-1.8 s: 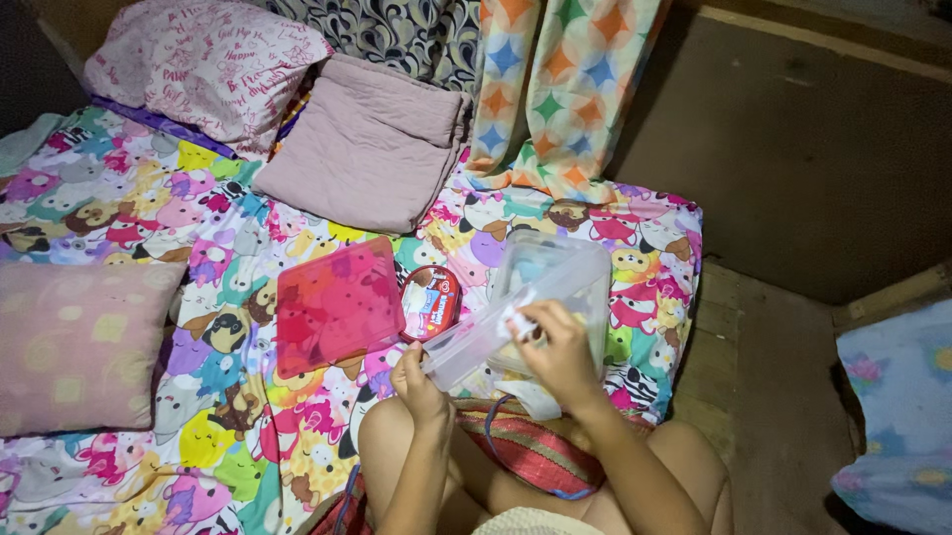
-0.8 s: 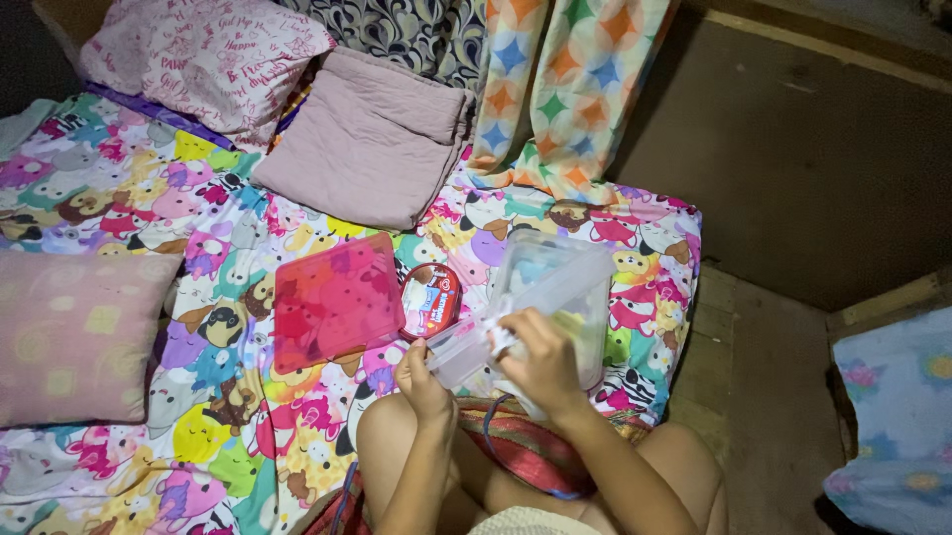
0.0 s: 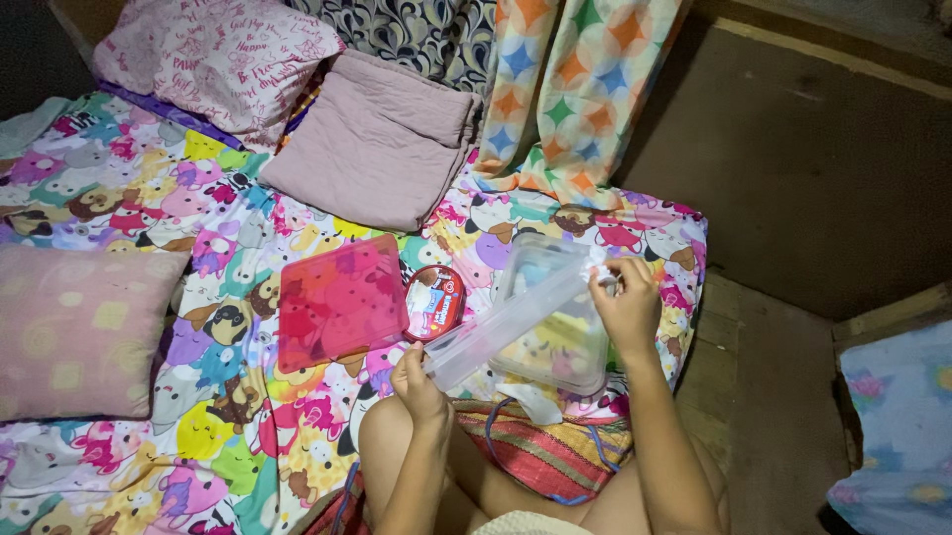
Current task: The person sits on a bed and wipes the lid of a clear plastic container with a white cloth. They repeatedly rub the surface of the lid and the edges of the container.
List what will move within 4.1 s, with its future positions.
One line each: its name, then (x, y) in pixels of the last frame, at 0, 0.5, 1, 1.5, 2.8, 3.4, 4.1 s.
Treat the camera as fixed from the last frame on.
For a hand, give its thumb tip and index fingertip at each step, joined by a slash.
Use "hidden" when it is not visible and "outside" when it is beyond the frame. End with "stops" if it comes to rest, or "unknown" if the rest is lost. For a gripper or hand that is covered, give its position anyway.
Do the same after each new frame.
long clear plastic container: (510, 320) (511, 319) (517, 319) (521, 321) (512, 329) (518, 327) (533, 327)
small white cloth: (601, 269) (592, 275) (540, 309) (466, 369) (591, 291) (609, 286) (496, 365)
left hand: (414, 346)/(428, 358) (415, 345)/(429, 357) (421, 347)/(433, 362) (422, 346)/(434, 361) (418, 346)/(428, 364) (420, 346)/(431, 364) (432, 348)/(447, 358)
right hand: (593, 272)/(604, 267) (587, 276)/(599, 269) (531, 315)/(539, 306) (462, 373)/(467, 355) (580, 293)/(590, 282) (603, 284)/(612, 278) (488, 366)/(497, 351)

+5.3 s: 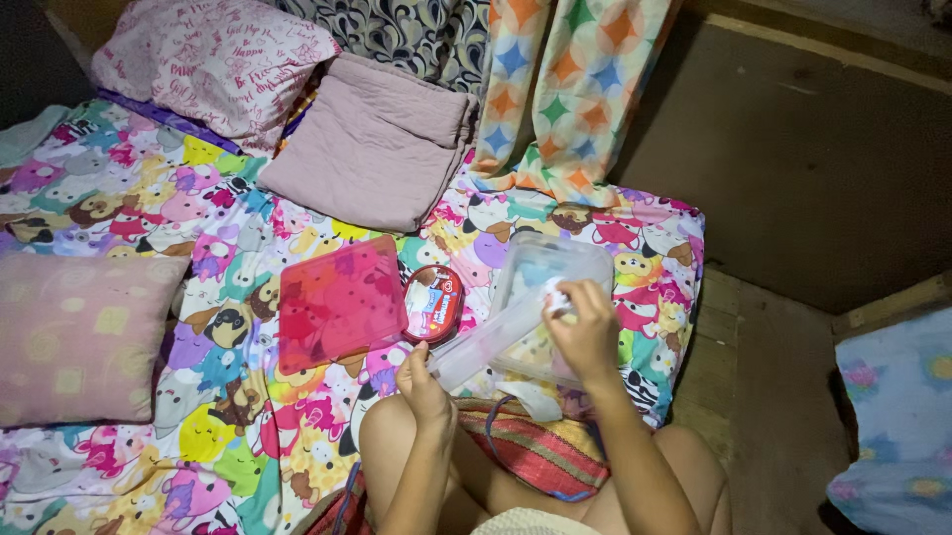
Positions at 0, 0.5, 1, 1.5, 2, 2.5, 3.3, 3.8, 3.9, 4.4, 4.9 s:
long clear plastic container: (516, 324) (513, 323) (517, 321) (525, 323) (522, 326) (514, 326) (516, 326) (520, 328) (523, 328) (546, 325) (596, 322)
small white cloth: (556, 296) (593, 277) (539, 310) (454, 374) (501, 345) (567, 297) (623, 273) (640, 275) (645, 278) (634, 299) (573, 329)
left hand: (421, 346)/(432, 357) (417, 346)/(426, 364) (420, 347)/(430, 362) (423, 348)/(432, 363) (416, 350)/(426, 362) (409, 347)/(419, 363) (402, 345)/(411, 353) (411, 345)/(414, 358) (413, 340)/(419, 358) (460, 331)/(478, 340) (497, 339)/(496, 350)
right hand: (550, 303)/(559, 294) (586, 280)/(599, 270) (531, 320)/(540, 306) (458, 389)/(458, 358) (496, 349)/(500, 330) (560, 300)/(569, 291) (613, 281)/(619, 273) (638, 283)/(635, 274) (639, 284)/(636, 276) (616, 303)/(619, 300) (558, 336)/(567, 321)

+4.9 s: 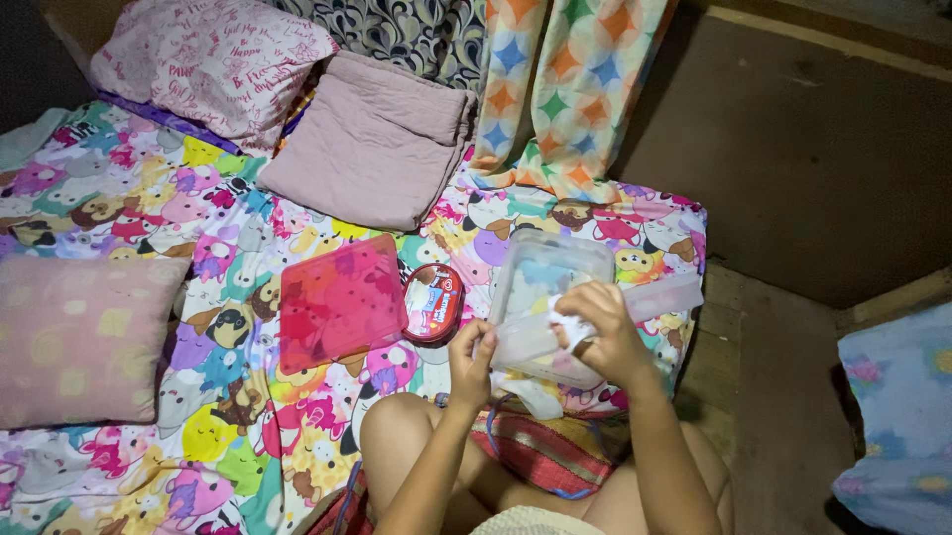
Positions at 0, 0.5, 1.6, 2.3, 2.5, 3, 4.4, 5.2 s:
long clear plastic container: (592, 317) (597, 316) (565, 301) (543, 306) (544, 306) (540, 306) (543, 299) (537, 298)
small white cloth: (568, 324) (557, 325) (492, 343) (625, 251) (627, 252) (614, 256) (470, 354) (522, 309)
left hand: (493, 335)/(493, 346) (489, 334)/(501, 339) (478, 353)/(480, 336) (456, 364)/(460, 355) (455, 364)/(459, 354) (456, 361)/(461, 347) stops
right hand: (554, 331)/(562, 317) (545, 333)/(551, 312) (507, 349)/(502, 325) (619, 252)/(628, 247) (620, 252)/(632, 246) (606, 255)/(614, 250) (474, 365)/(468, 342) (526, 315)/(523, 300)

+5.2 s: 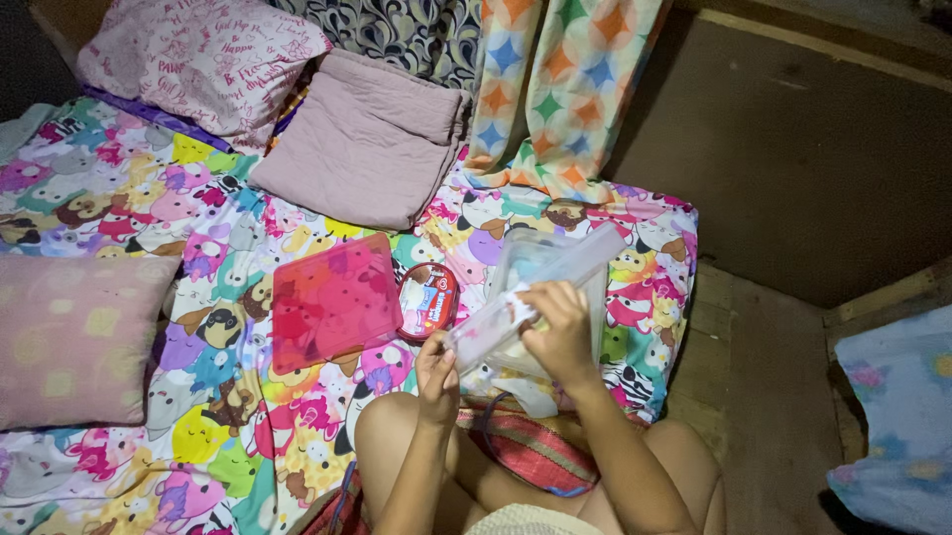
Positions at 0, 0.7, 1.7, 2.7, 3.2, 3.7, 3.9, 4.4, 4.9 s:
small white cloth: (519, 308) (608, 257) (573, 263) (464, 348) (501, 320) (582, 268) (612, 255) (627, 253) (574, 268)
right hand: (523, 314)/(520, 299) (600, 255)/(606, 248) (581, 281)/(574, 257) (471, 366)/(465, 334) (501, 337)/(501, 315) (583, 281)/(585, 269) (615, 266)/(618, 253) (629, 261)/(633, 247) (582, 283)/(577, 266)

